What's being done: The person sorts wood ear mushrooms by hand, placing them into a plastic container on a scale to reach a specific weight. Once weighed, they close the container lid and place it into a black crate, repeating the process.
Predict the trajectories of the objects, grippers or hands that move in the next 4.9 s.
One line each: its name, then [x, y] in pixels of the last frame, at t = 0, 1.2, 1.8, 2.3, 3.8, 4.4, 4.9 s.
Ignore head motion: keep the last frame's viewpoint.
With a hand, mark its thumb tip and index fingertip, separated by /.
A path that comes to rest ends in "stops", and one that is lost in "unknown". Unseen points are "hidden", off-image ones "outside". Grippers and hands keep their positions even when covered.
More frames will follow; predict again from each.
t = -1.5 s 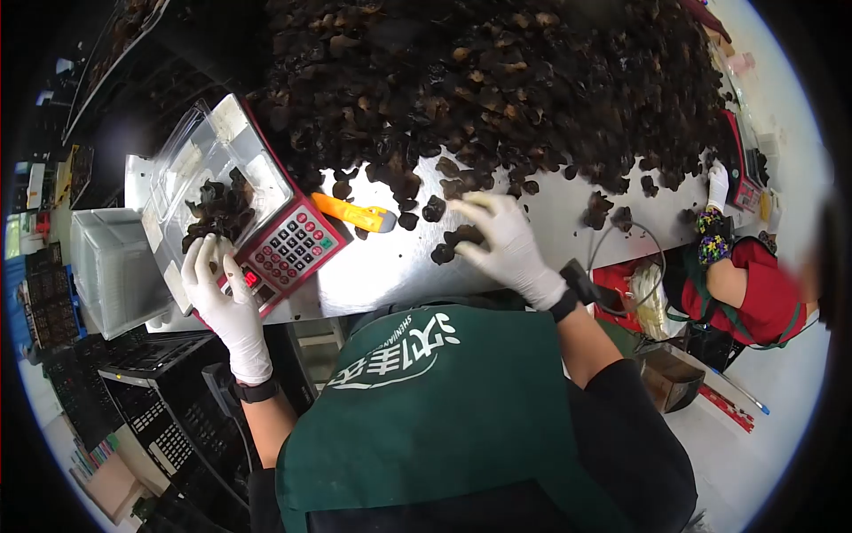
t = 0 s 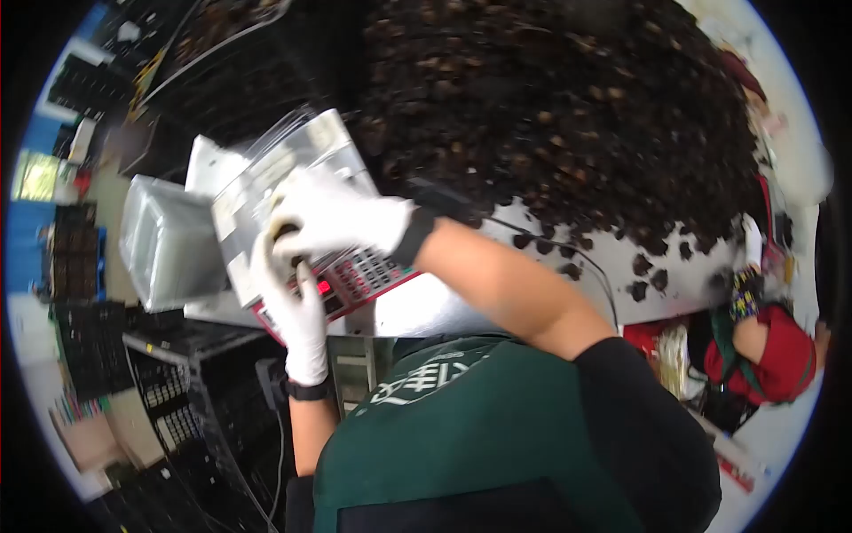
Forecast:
clear plastic clamshell container: [290, 187] [303, 201] stops
wood ear mushroom piece: hidden [527, 272] [530, 308] [510, 287] [462, 300] [268, 239] hidden
handful of wood ear mushrooms: hidden [655, 273] [655, 273] [647, 261] [578, 234] [323, 194] hidden
left hand: [300, 268]/[264, 236] [521, 281]/[527, 264] [522, 313]/[526, 302] [509, 288]/[520, 279] [465, 308]/[474, 296] [284, 253]/[257, 217] [180, 250]/[161, 233]
right hand: [286, 248]/[283, 229] [538, 281]/[534, 272] [543, 326]/[545, 320] [641, 256]/[679, 240] [591, 213]/[571, 198] [321, 205]/[291, 175] [382, 157]/[373, 152]

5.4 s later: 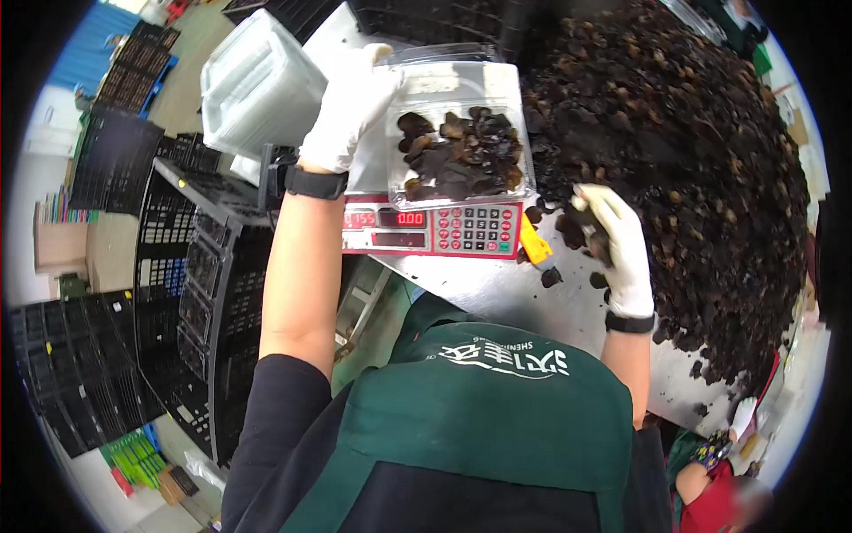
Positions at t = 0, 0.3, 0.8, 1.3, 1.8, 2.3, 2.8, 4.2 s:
clear plastic clamshell container: [455, 131] [454, 127] [453, 127] [455, 131] [448, 123] [471, 153] [465, 154] [454, 172]
handful of wood ear mushrooms: [590, 235] [481, 124] hidden hidden hidden hidden hidden hidden
left hand: [397, 69]/[385, 48] [408, 81]/[402, 62] [392, 77]/[384, 51] [391, 78]/[375, 62] [383, 100]/[378, 71] [364, 166]/[385, 118] [404, 214]/[415, 185] [401, 228]/[375, 187]
right hand: [592, 196]/[578, 191] [466, 115]/[468, 104] [541, 54]/[517, 69] [531, 210]/[521, 193] [519, 197]/[505, 181] [572, 187]/[560, 174] [575, 182]/[569, 161] [524, 208]/[518, 189]

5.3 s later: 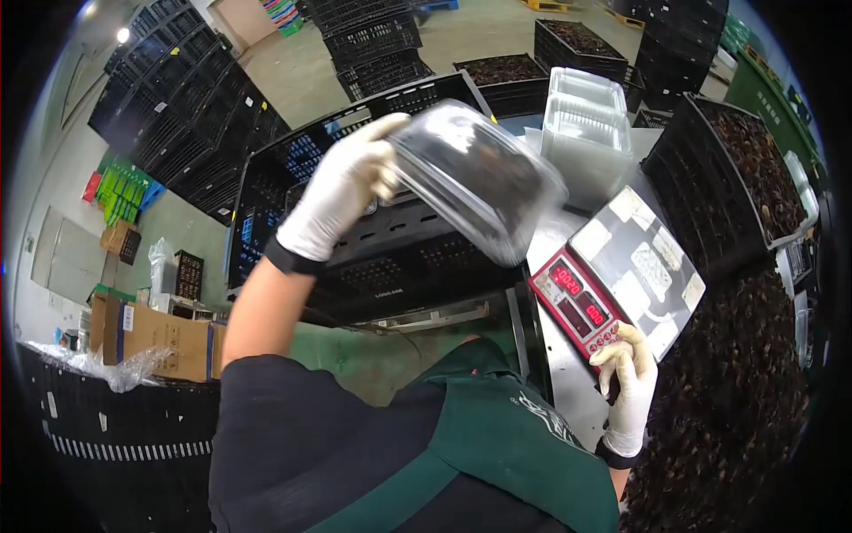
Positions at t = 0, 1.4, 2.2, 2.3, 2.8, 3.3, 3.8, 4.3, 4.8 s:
handful of wood ear mushrooms: hidden hidden hidden [657, 438] [672, 433] [666, 293] [659, 318] stops
left hand: [388, 146]/[404, 120] [598, 101]/[595, 96] [631, 358]/[659, 349] [634, 362]/[660, 352] [631, 333]/[644, 325] [626, 326]/[629, 327] [637, 326]/[647, 325] [640, 345]/[653, 348] [635, 337]/[649, 339]
right hand: [622, 344]/[616, 325] [610, 499]/[619, 500] [642, 444]/[668, 441] [645, 440]/[666, 435] [678, 429]/[684, 426] [644, 300]/[656, 302] [684, 464]/[706, 464] [637, 465]/[654, 460] [622, 470]/[654, 475]

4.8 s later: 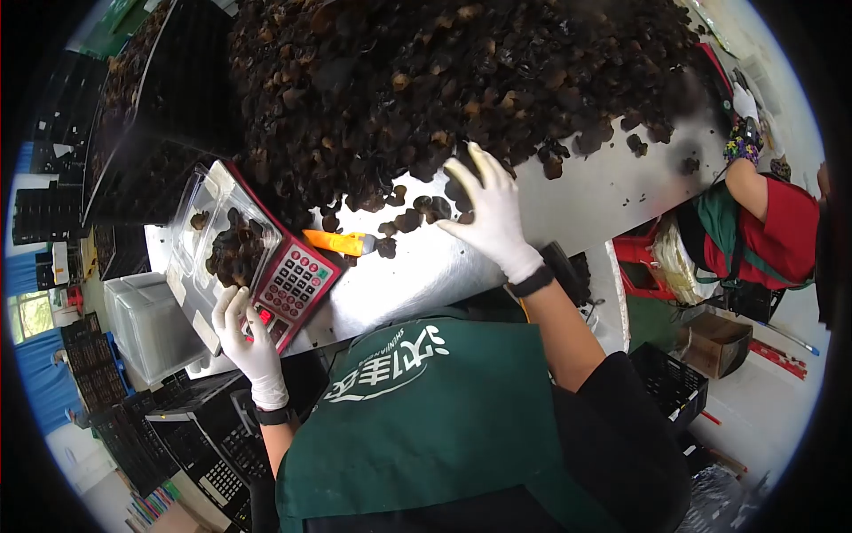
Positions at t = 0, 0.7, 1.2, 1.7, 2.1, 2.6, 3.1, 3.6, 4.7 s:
handful of wood ear mushrooms: [439, 207] [377, 236] [309, 198] [190, 273] hidden hidden hidden hidden hidden
handful of wood ear mushrooms: hidden hidden hidden hidden hidden [412, 182] [351, 209] [192, 280] hidden
left hand: [246, 307]/[242, 290] [246, 304]/[241, 288] [228, 313]/[195, 295] [170, 267]/[157, 247] [192, 213]/[191, 199] [203, 305]/[166, 286] [171, 362]/[146, 354] [191, 335]/[169, 320] [202, 262]/[198, 247]
right hand: [447, 217]/[451, 162] [387, 250]/[363, 226] [306, 202]/[298, 194] [201, 281]/[174, 259] [498, 190]/[511, 152] [416, 191]/[404, 168] [344, 200]/[335, 198] [204, 288]/[177, 270] [230, 174]/[218, 176]

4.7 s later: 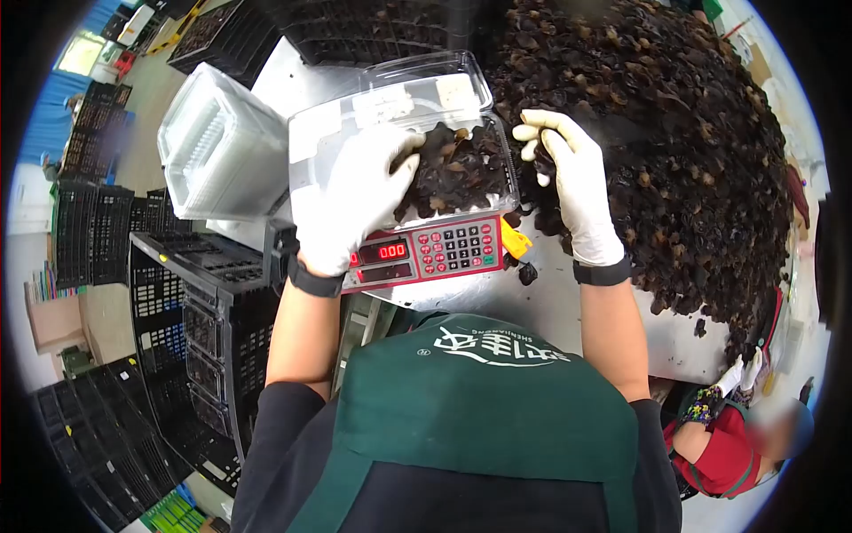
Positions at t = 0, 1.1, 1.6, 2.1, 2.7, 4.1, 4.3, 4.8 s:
clear plastic clamshell container: [437, 144] [438, 167] [428, 205] [412, 195] [413, 191] hidden hidden hidden
left hand: [412, 160]/[418, 140] [379, 219]/[364, 177] [370, 297]/[329, 238] [378, 275]/[350, 233] [381, 234]/[367, 213] [209, 180]/[211, 166] [207, 169]/[203, 164] [282, 159]/[281, 145]
right hand: [545, 133]/[524, 116] [511, 188]/[500, 175] [518, 235]/[511, 213] [505, 198]/[488, 182] [454, 258]/[442, 274] [511, 302]/[497, 295] [562, 314]/[555, 307] [602, 235]/[626, 203]

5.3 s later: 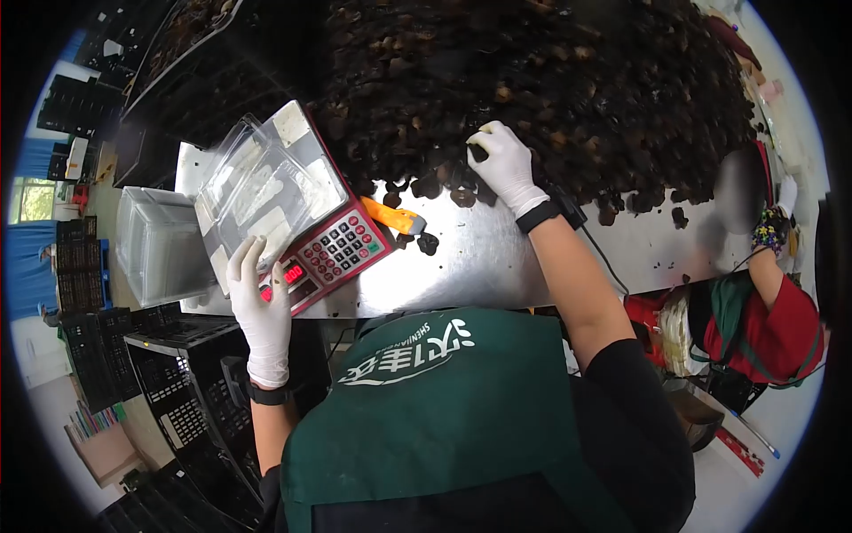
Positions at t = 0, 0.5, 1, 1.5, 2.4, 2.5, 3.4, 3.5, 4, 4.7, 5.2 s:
clear plastic clamshell container: [264, 189] [256, 190] [258, 191] [269, 191] [262, 194] [262, 194] [262, 194] [262, 194] [249, 199] [267, 178] [267, 178]
handful of wood ear mushrooms: [477, 151] [408, 123] [259, 216] [268, 216] [268, 216] [268, 216] [268, 216] [268, 216] hidden hidden hidden
handful of wood ear mushrooms: hidden hidden hidden hidden hidden hidden [446, 191] [449, 181] [255, 220] hidden hidden
left hand: [275, 266]/[261, 239] [259, 265]/[251, 241] [262, 263]/[230, 233] [265, 255]/[241, 222] [441, 248]/[443, 234] [441, 241]/[440, 223] [320, 298]/[315, 269] [308, 302]/[299, 275] [236, 279]/[218, 256] [251, 205]/[242, 183] [284, 180]/[281, 164]
right hand: [469, 152]/[473, 145] [385, 129]/[384, 127] [247, 231]/[228, 205] [486, 222]/[483, 208] [439, 205]/[438, 151] [431, 193]/[425, 151] [448, 194]/[439, 181] [450, 184]/[440, 177] [266, 240]/[245, 208] [465, 181]/[455, 173] [516, 242]/[508, 238]

